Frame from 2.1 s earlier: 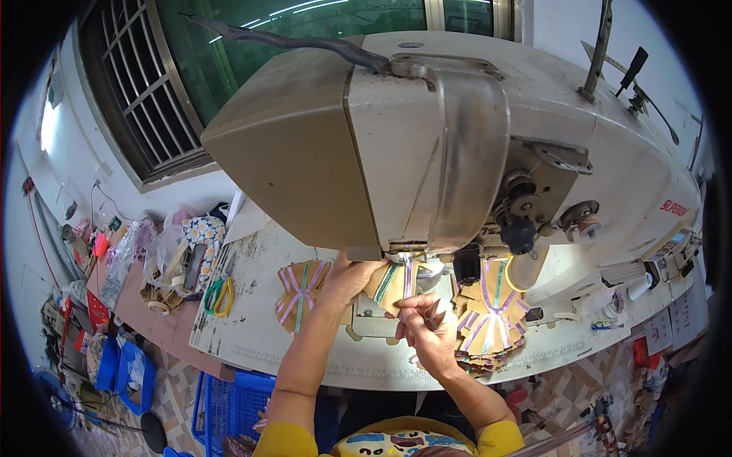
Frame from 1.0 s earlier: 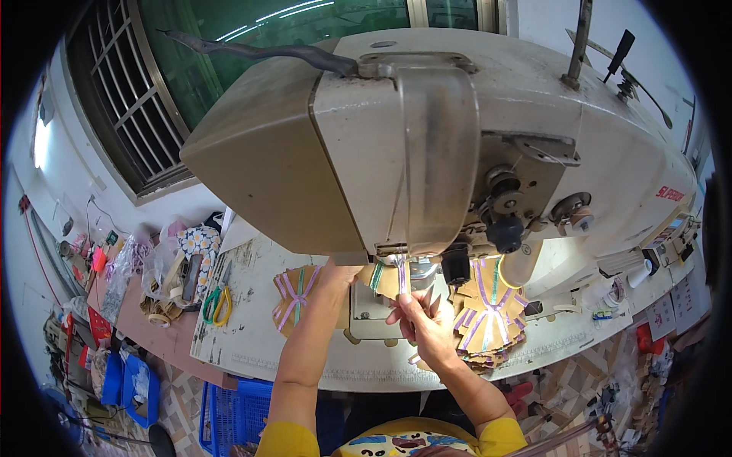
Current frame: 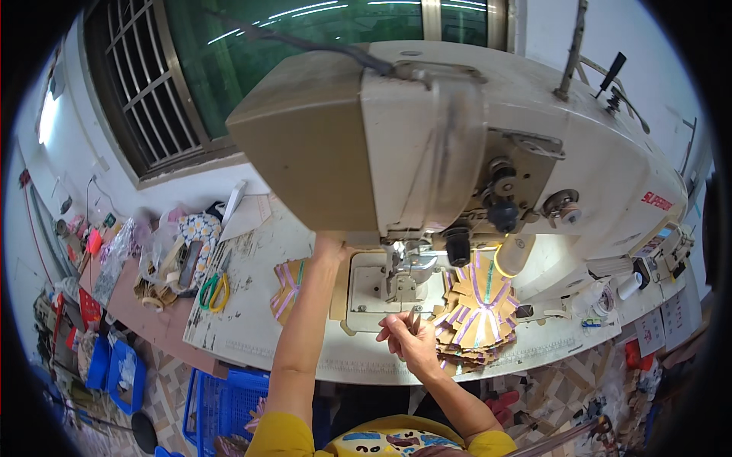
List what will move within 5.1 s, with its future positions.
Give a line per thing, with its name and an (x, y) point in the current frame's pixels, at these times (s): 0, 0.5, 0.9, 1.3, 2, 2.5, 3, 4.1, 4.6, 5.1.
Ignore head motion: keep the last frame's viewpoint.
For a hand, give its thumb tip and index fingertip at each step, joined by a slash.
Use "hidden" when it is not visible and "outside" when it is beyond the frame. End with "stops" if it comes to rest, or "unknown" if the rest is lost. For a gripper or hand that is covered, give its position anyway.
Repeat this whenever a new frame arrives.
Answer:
tan shoe upper with purple and green stripes: (338, 279) (317, 283) (387, 320) (409, 325) (425, 331) (378, 348) (354, 346) (446, 307) (449, 306) (461, 298)
small green-handled scissors: (413, 322) (404, 338) (447, 344) (463, 364) (466, 376) (424, 398) (404, 400) hidden hidden (495, 297)
left hand: (340, 201)/(348, 197) (311, 290)/(311, 277) (377, 328)/(380, 313) (395, 324)/(406, 320) (411, 327)/(418, 323) (366, 324)/(372, 337) (344, 325)/(352, 335) (426, 302)/(428, 310) (432, 302)/(432, 307) (450, 306)/(446, 310)
right hand: (393, 317)/(384, 326) (385, 334)/(380, 343) (423, 340)/(421, 335) (441, 357)/(441, 349) (452, 367)/(455, 360) (424, 384)/(421, 375) (403, 387)/(395, 377) (496, 297)/(498, 289) (500, 293)/(503, 282) (462, 308)/(470, 280)

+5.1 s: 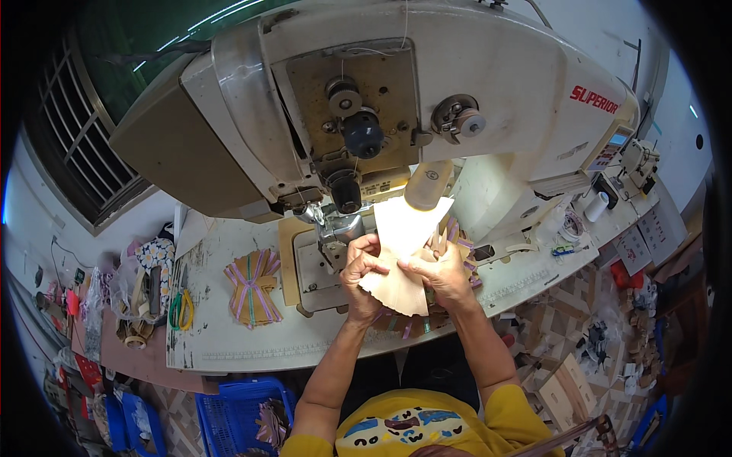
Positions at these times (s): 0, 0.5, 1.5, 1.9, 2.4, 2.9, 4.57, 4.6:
tan shoe upper with purple and green stripes: (403, 254) (404, 258) (254, 289) (253, 287) stops
small green-handled scissors: (439, 244) (440, 245) (384, 334) (417, 322) (421, 203) (422, 189) (489, 272) (492, 268)
dark blue thread tension knob: (364, 136) (364, 136) (364, 136) (364, 136) (392, 133) (395, 133) (366, 139) (366, 139)
left hand: (392, 264)/(389, 269) (394, 273)/(390, 273) (257, 286)/(254, 280) (258, 279)/(234, 266) (277, 282)/(257, 268) (276, 282)/(257, 269) (255, 277)/(238, 265) (255, 277)/(238, 265)
right hand: (405, 264)/(409, 233) (410, 254)/(408, 247) (366, 342)/(362, 331) (388, 313)/(387, 297) (395, 162)/(402, 116) (391, 148)/(410, 127) (472, 239)/(479, 221) (474, 243)/(479, 228)

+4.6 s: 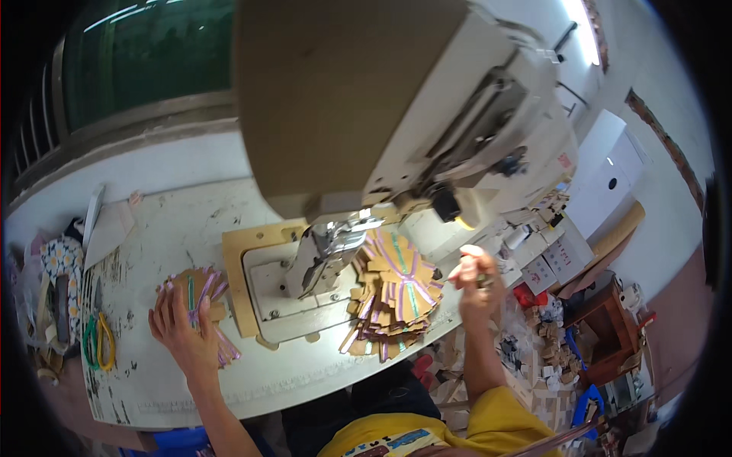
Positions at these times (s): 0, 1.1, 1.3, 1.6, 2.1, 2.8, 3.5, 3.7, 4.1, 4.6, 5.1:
small green-handled scissors: (482, 281) (455, 318) (451, 323) (453, 323) (457, 324) (435, 311) (485, 253) (471, 230) (476, 200) (415, 262) (438, 280)
dark blue thread tension knob: (511, 163) (511, 163) (511, 163) (511, 163) (511, 163) (511, 163) (511, 163) (424, 159) (439, 150) (460, 183) (460, 183)
right hand: (464, 262)/(468, 249) (443, 311)/(438, 311) (436, 315)/(431, 314) (443, 312)/(439, 312) (441, 315)/(437, 315) (419, 303)/(416, 301) (454, 207)/(493, 182) (447, 179)/(494, 149) (457, 149)/(487, 161) (409, 269)/(414, 258) (416, 280)/(418, 275)

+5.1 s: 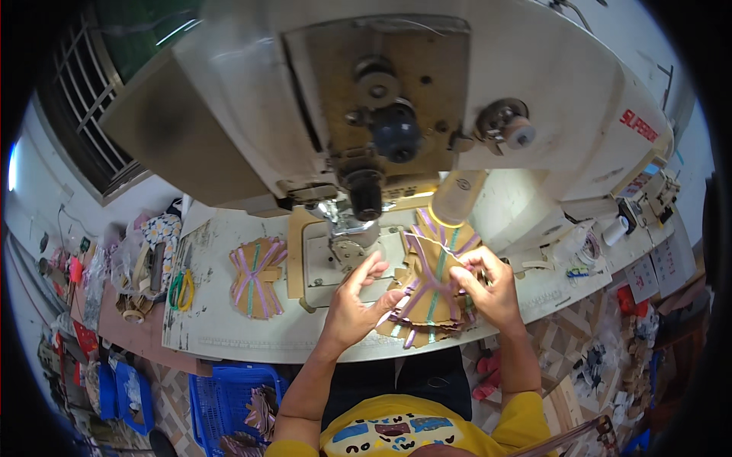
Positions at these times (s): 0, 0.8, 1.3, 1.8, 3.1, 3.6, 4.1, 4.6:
tan shoe upper with purple and green stripes: (444, 254) (366, 293) (364, 292) (360, 263) (338, 230) (343, 230) (364, 236) (363, 235)
small green-handled scissors: (482, 275) (421, 256) (419, 265) (415, 262) (408, 271) (411, 246) (414, 264) (422, 275)
left hand: (399, 293)/(383, 262) (339, 238)/(342, 252) (352, 285)/(351, 295) (347, 258)/(351, 263) (310, 224)/(296, 212) (357, 252)/(359, 235) (336, 252)/(344, 238) (333, 261)/(340, 252)
right hand: (456, 270)/(460, 265) (395, 256)/(395, 245) (399, 251)/(404, 256) (407, 225)/(403, 237) (401, 242)/(399, 249) (409, 205)/(412, 202) (409, 228)/(411, 232) (415, 236)/(417, 244)

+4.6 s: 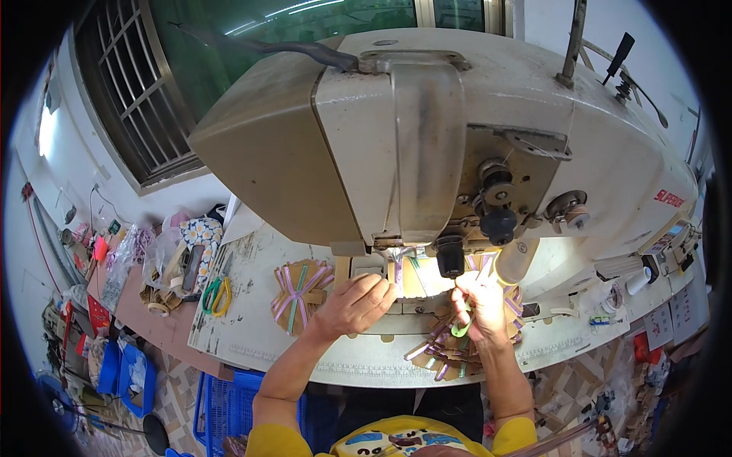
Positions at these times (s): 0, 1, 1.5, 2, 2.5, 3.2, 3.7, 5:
tan shoe upper with purple and green stripes: (416, 272) (392, 256) (384, 256) (394, 266) (399, 293) (399, 301) (397, 273) (392, 272)
small green-handled scissors: (464, 314) (468, 309) (455, 297) (455, 291) (455, 306) (459, 318) (465, 285) (441, 300)
left hand: (385, 293)/(393, 286) (379, 262)/(380, 257) (378, 273)/(383, 257) (409, 288)/(406, 278) (377, 295)/(374, 289) (398, 303)/(401, 295) (393, 269)/(395, 279) (384, 254)/(386, 252)
right hand: (463, 278)/(464, 285) (471, 266)/(464, 270) (459, 258)/(457, 257) (456, 252)/(453, 257) (430, 298)/(431, 293) (430, 318)/(431, 323) (438, 278)/(437, 283) (411, 293)/(408, 302)

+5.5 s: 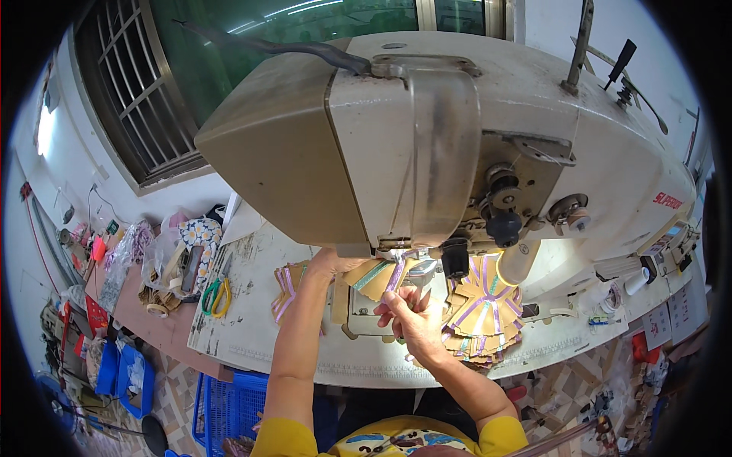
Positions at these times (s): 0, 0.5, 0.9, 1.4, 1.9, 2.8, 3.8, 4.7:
tan shoe upper with purple and green stripes: (383, 273) (383, 273) (382, 271) (368, 266) (354, 261) (410, 309) (405, 281) (394, 264)
small green-handled scissors: (417, 304) (433, 294) (432, 299) (436, 308) (446, 302) (458, 305) (460, 288) (449, 316)
left hand: (388, 251)/(382, 240) (380, 242)/(379, 238) (372, 240)/(372, 236) (362, 227)/(362, 221) (351, 269)/(352, 263) (398, 277)/(398, 283) (402, 278)/(406, 282) (369, 258)/(360, 237)
right hand: (392, 294)/(389, 303) (408, 282)/(402, 293) (407, 286)/(399, 295) (412, 298)/(403, 305) (428, 296)/(416, 295) (460, 273)/(455, 275) (464, 257)/(459, 262) (450, 286)/(446, 290)

